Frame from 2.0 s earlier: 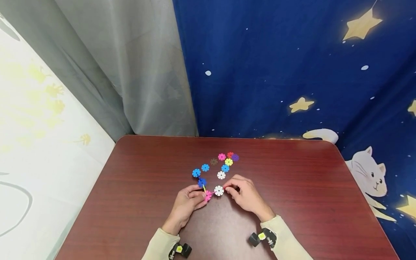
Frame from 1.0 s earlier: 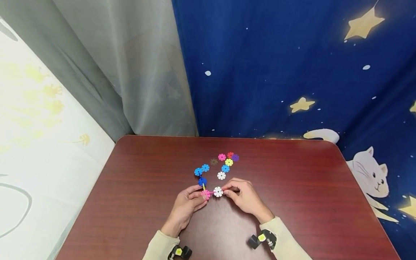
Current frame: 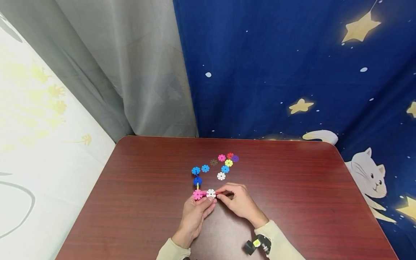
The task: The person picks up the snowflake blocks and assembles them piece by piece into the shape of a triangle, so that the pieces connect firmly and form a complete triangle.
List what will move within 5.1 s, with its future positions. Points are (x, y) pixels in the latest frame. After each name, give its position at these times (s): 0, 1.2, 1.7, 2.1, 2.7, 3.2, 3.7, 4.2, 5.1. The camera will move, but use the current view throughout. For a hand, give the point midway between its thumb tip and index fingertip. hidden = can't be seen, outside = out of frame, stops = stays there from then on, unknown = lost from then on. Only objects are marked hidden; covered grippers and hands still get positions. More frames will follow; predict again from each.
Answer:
white snowflake block: (221, 176) (221, 176) (223, 182) (223, 186) (222, 188) stops
right hand: (212, 195) (216, 178) (218, 181) (219, 186) (217, 187) (215, 189) (216, 185) (222, 173) (222, 175)

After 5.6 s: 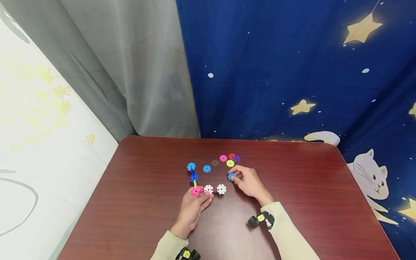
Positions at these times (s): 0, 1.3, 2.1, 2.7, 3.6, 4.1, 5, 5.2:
multicolored snowflake block assembly: (196, 191) (195, 191) (195, 192) (196, 193) (199, 193) (203, 195) stops
white snowflake block: (222, 189) (220, 189) (221, 190) (221, 190) (225, 190) (227, 191) (228, 195) (228, 196)
light blue snowflake block: (231, 176) (230, 185) (228, 189) (227, 190) (231, 187) (233, 188) (234, 193) (234, 195)
red snowflake block: (215, 189) (214, 190) (214, 190) (215, 191) (218, 190) (221, 192) (221, 196) (221, 197)
left hand: (203, 191) (201, 191) (200, 192) (202, 192) (203, 192) (199, 193) (189, 183) (190, 177)
right hand: (226, 177) (225, 187) (223, 192) (223, 192) (226, 190) (229, 191) (230, 196) (229, 197)

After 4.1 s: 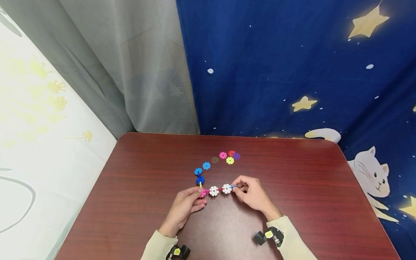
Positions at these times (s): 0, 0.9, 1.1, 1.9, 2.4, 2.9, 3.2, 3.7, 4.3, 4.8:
multicolored snowflake block assembly: (203, 193) (202, 195) (201, 195) (201, 195) (201, 199) (204, 207) (205, 209) stops
white snowflake block: (227, 188) (228, 193) (227, 194) (227, 195) (227, 195) (229, 198) stops
light blue snowflake block: (233, 186) (234, 191) (234, 193) (234, 194) (234, 194) (236, 195) (237, 197) (237, 197) hidden hidden
purple snowflake block: (237, 156) (237, 156) (237, 156) (237, 157) (237, 158) (220, 169) (213, 177) (209, 181) stops
red snowflake block: (220, 190) (221, 194) (221, 194) (221, 195) (221, 196) (223, 201) (224, 203) stops
left hand: (199, 191) (189, 181) (189, 175) (194, 170) (196, 172) (197, 179) (198, 182) stops
right hand: (229, 189) (230, 194) (229, 195) (234, 156) (234, 159) (218, 169) (211, 177) (207, 183) (204, 184) (204, 181)

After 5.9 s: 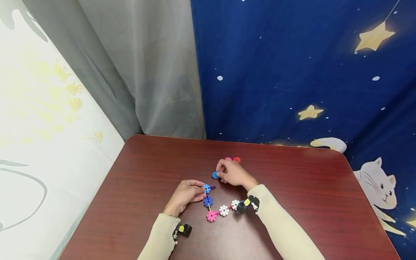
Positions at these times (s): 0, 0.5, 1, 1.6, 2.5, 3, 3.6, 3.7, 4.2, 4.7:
light blue snowflake block: (215, 175) (220, 184) stops
right hand: (213, 175) (217, 183) (217, 185) (215, 186) (214, 184) (228, 169) (228, 168) (228, 168) (229, 169) (228, 174)

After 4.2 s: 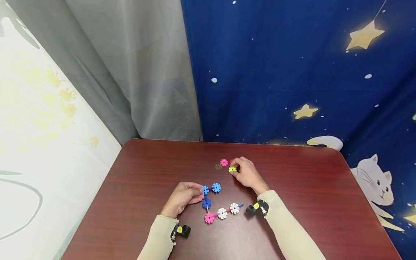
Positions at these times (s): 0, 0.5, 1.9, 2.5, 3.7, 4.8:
yellow snowflake block: (232, 169) (230, 173) (223, 186) stops
red snowflake block: (233, 162) (233, 162) (233, 162) (233, 162) (233, 164) (230, 187)
right hand: (227, 170) (226, 175) (218, 189) (217, 189) (229, 164) (226, 185)

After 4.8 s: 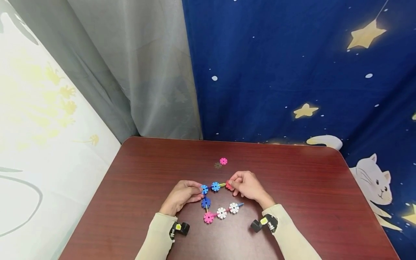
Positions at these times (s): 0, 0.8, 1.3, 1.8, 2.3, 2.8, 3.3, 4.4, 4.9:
brown snowflake block: (218, 165) (218, 165) (218, 165) (218, 165) (218, 166) (221, 170) (230, 177) (235, 183) (234, 183)
right hand: (225, 184) (223, 186) (224, 186) (224, 173) (213, 165) (218, 170) (227, 176) (232, 185) (232, 185)

